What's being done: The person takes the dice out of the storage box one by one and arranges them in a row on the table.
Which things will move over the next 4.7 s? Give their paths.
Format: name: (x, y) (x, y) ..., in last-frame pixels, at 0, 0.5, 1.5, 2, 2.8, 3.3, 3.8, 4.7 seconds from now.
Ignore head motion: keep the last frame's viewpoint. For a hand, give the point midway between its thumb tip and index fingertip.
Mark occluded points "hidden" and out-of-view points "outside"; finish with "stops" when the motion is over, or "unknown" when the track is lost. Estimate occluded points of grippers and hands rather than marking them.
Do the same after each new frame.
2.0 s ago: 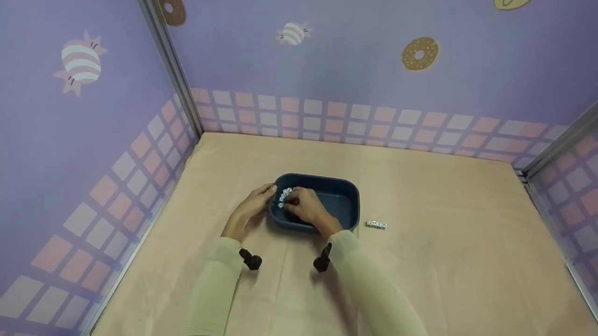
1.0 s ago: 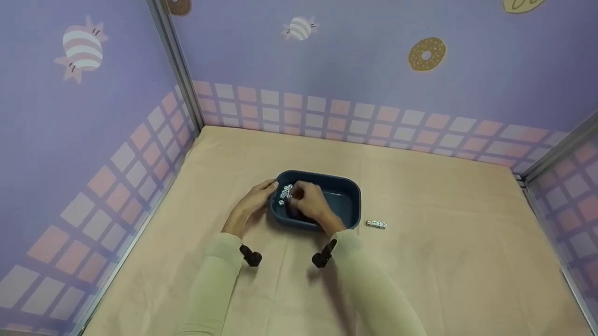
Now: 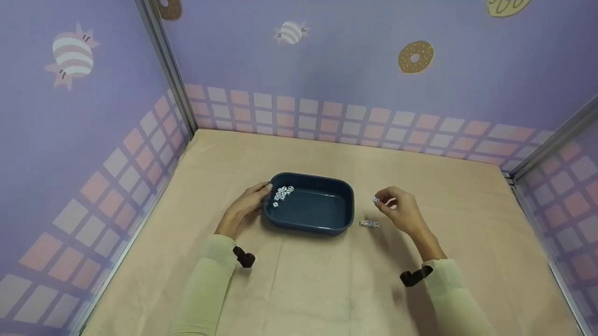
small white die: (377, 200) (384, 221) (382, 225) stops
right hand: (372, 196) (380, 218) (375, 222) (376, 219) (352, 182) (298, 179) (277, 182) (269, 196)

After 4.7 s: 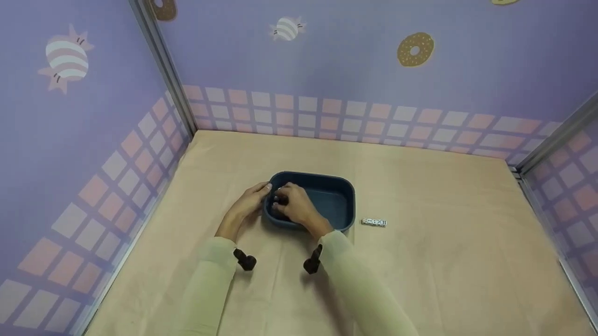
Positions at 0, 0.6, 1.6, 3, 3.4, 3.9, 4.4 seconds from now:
small white die: hidden (283, 199) (293, 196) (388, 223) stops
right hand: (270, 196) (278, 197) (291, 193) (385, 221) stops

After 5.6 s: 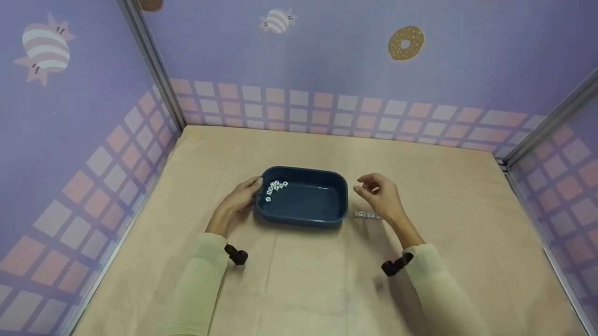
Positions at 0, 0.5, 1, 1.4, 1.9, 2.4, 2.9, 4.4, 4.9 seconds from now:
small white die: (268, 199) (268, 199) (268, 199) (269, 199) (273, 203) (280, 190) (344, 172) (388, 216) (386, 216)
right hand: (353, 182) (286, 186) (266, 196) (264, 198) (269, 199) (275, 187) (339, 170) (382, 213) (384, 211)

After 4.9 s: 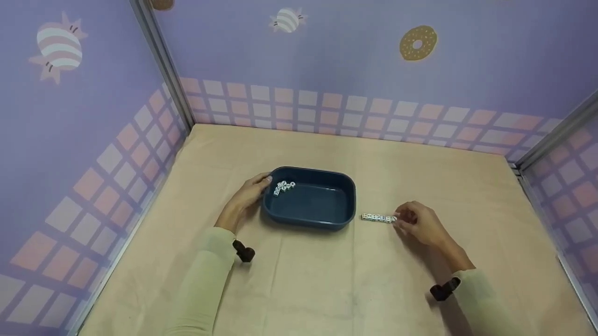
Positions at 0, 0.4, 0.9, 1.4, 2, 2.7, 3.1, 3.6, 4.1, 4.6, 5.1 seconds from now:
small white die: (293, 184) (293, 184) (293, 184) (293, 184) (293, 184) (292, 185) (297, 194) stops
right hand: (392, 214) (376, 197) (371, 194) (332, 177) (294, 177) (289, 185) (292, 191) stops

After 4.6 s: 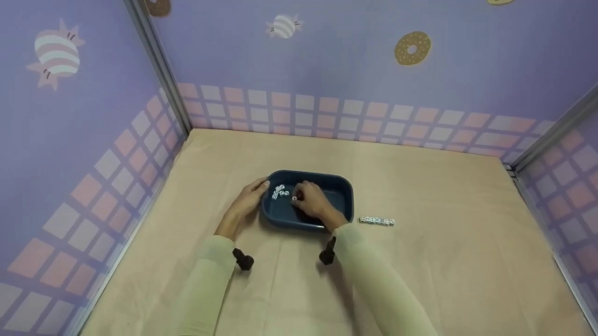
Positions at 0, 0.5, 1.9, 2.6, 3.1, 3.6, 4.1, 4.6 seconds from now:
small white die: (294, 199) (297, 200) (399, 221) stops
right hand: (290, 197) (292, 197) (393, 219) (387, 220) (388, 221) (365, 201) (312, 190) (287, 184)

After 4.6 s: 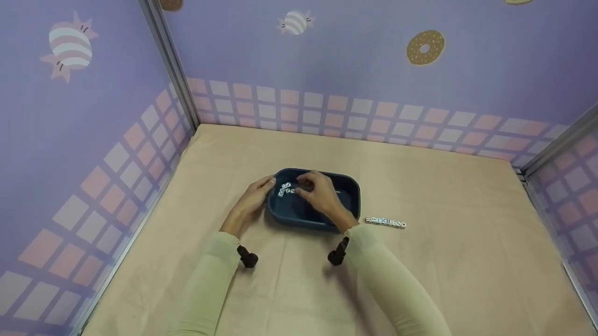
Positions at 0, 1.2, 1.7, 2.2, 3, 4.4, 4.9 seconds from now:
small white die: (292, 190) (296, 200) (330, 191) (390, 196) (410, 224) stops
right hand: (294, 182) (292, 196) (325, 189) (385, 194) (405, 222) stops

